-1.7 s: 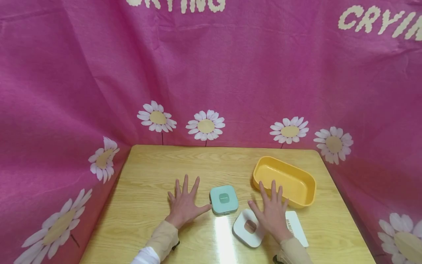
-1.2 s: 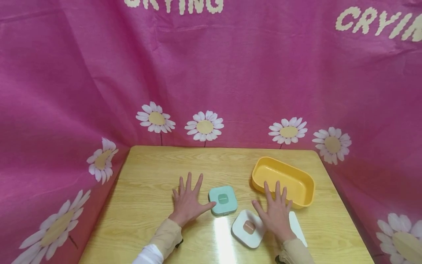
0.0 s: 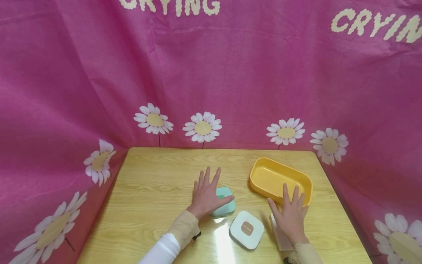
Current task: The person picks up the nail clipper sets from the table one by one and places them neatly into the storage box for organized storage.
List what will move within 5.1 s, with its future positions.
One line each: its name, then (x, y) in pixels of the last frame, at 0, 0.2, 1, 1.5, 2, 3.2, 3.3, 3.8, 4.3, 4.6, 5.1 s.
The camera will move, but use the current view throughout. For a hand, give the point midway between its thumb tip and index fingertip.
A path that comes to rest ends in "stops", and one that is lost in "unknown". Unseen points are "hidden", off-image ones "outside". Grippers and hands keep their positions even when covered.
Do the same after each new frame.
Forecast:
right hand: (277, 189) (280, 190) (290, 192) (295, 193) (298, 192) (301, 189) (302, 189) (305, 191) (310, 193) stops

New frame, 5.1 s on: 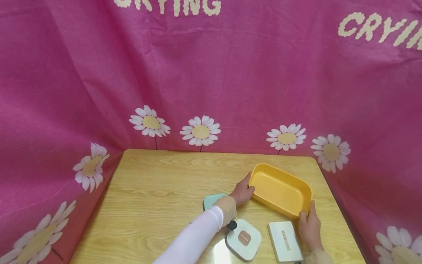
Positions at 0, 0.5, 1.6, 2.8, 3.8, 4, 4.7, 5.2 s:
yellow storage box: (281, 191) (280, 190) (264, 183) (247, 175) (237, 173) (234, 172) (226, 171) (222, 170)
left hand: (252, 176) (252, 176) (237, 172) (223, 168) (213, 166) (211, 167) (203, 166) (199, 166)
right hand: (308, 202) (308, 202) (291, 191) (274, 181) (263, 176) (261, 176) (253, 173) (249, 172)

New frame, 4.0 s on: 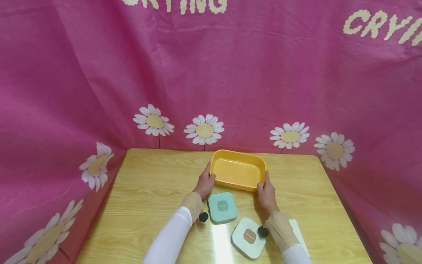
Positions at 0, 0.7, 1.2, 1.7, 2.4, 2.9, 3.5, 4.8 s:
yellow storage box: (238, 171) (230, 170) (226, 169) (221, 168) (212, 168) stops
left hand: (214, 166) (207, 165) (203, 165) (198, 166) (191, 167) stops
right hand: (265, 174) (257, 172) (252, 170) (248, 169) (240, 168) (239, 168) (237, 171) (227, 203)

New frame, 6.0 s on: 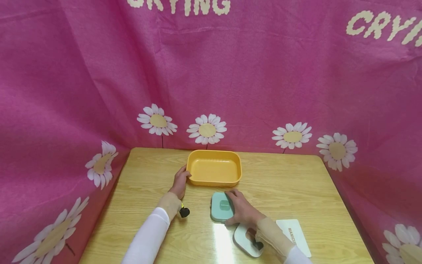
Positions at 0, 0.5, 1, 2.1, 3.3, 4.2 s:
mint green nail clipper case: (224, 207) (230, 205) (231, 201) (231, 188) (231, 177) (228, 169)
right hand: (227, 204) (233, 202) (234, 198) (234, 187) (234, 175) (232, 168)

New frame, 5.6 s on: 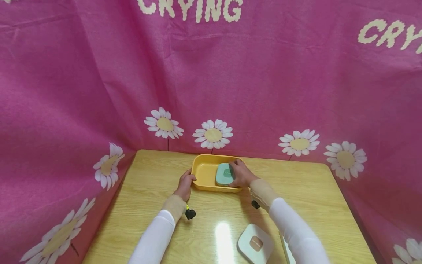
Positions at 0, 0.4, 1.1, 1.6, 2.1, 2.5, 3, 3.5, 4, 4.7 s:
right hand: (230, 173) (230, 175) (232, 176) (232, 176) (232, 176) (233, 176) (232, 174) (240, 170) (244, 199) (249, 225)

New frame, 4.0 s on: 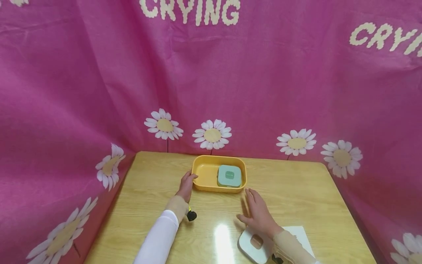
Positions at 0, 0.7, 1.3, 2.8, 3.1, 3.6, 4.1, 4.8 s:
white rounded square nail clipper case: (255, 244) (255, 244) (255, 243) (247, 219) (243, 212) (237, 201) (232, 193) (226, 182)
right hand: (243, 198) (248, 223) (247, 239) (243, 215) (240, 209) (235, 199) (230, 191) (225, 181)

